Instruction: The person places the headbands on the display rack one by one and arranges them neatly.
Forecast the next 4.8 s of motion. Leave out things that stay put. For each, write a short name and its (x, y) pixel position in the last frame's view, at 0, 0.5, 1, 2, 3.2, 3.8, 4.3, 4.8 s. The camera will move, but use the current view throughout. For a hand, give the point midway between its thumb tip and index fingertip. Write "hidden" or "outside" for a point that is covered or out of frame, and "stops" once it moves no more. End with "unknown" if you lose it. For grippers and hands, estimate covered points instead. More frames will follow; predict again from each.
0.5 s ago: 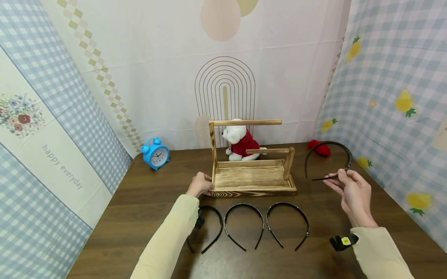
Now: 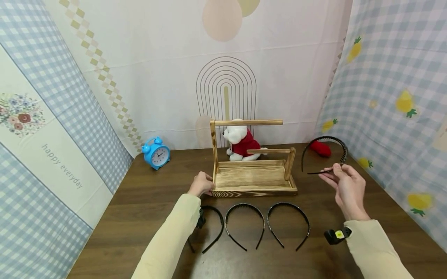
black toothed headband: (325, 154) (317, 148) (311, 145) (295, 134) (279, 133) (273, 132) (265, 133) (256, 133)
right hand: (333, 165) (326, 160) (319, 154) (303, 144) (286, 141) (279, 140) (271, 141) (263, 140)

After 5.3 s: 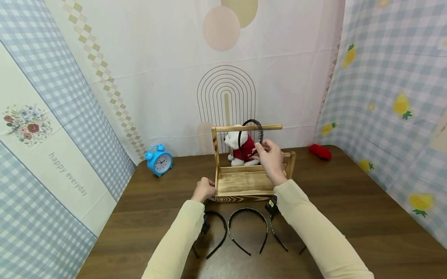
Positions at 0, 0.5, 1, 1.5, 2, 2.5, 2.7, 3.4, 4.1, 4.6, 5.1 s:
black toothed headband: (251, 136) (244, 137) (238, 139) (231, 140) (226, 139) stops
right hand: (257, 145) (250, 147) (243, 147) (236, 150) (229, 152) (226, 153) (227, 154) (245, 167) (276, 189) (294, 206) (311, 218)

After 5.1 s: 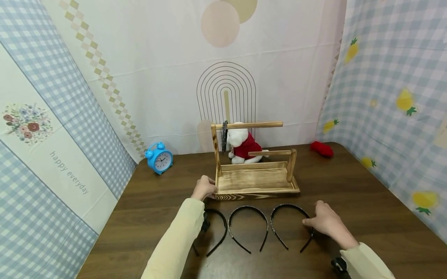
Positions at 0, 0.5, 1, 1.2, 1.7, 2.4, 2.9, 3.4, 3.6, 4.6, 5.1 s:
black headband with bluish rhinestones: (292, 226) (296, 223) (296, 220) (295, 215) (294, 201) (304, 173) (303, 154) (301, 143) (301, 142) (293, 137) (287, 137)
right hand: (310, 213) (316, 219) (314, 217) (312, 215) (310, 202) (316, 181) (314, 161) (311, 152) (310, 150) (300, 142) (294, 141)

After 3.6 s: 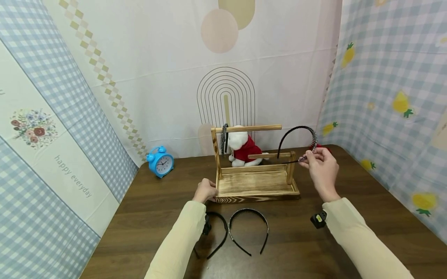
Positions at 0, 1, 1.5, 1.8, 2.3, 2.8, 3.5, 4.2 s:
black headband with bluish rhinestones: (297, 143) (289, 139) (282, 139) (278, 138) (271, 140) (265, 139) (256, 139) (245, 141)
right hand: (309, 152) (299, 144) (293, 143) (288, 143) (281, 144) (274, 142) (265, 143) (252, 145)

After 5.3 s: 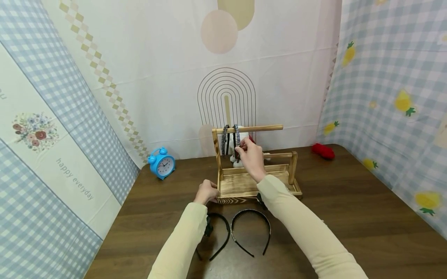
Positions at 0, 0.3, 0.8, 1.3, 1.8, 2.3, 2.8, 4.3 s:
black headband with silver rhinestones: (251, 231) (251, 231) (251, 231) (251, 231) (251, 231) (253, 226) (251, 219) (251, 171)
right hand: (239, 147) (237, 146) (241, 150) (255, 172) (270, 221) (269, 218) (267, 213) (259, 175)

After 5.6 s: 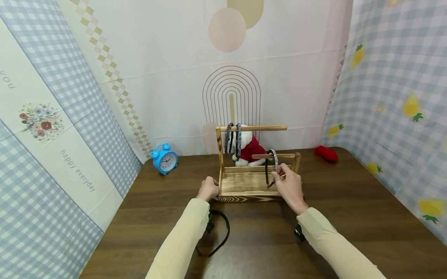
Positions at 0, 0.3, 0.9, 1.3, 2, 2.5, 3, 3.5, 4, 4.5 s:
black headband with silver rhinestones: (272, 167) (278, 166) (287, 167) stops
plain black headband: (212, 232) (212, 232) (212, 232) (212, 232) (212, 232) (212, 232) (212, 232) (212, 232) (215, 231) (222, 222)
right hand: (275, 173) (281, 172) (289, 172) (290, 172) (297, 169) (274, 187) (235, 219) (233, 226) (229, 223) (237, 214)

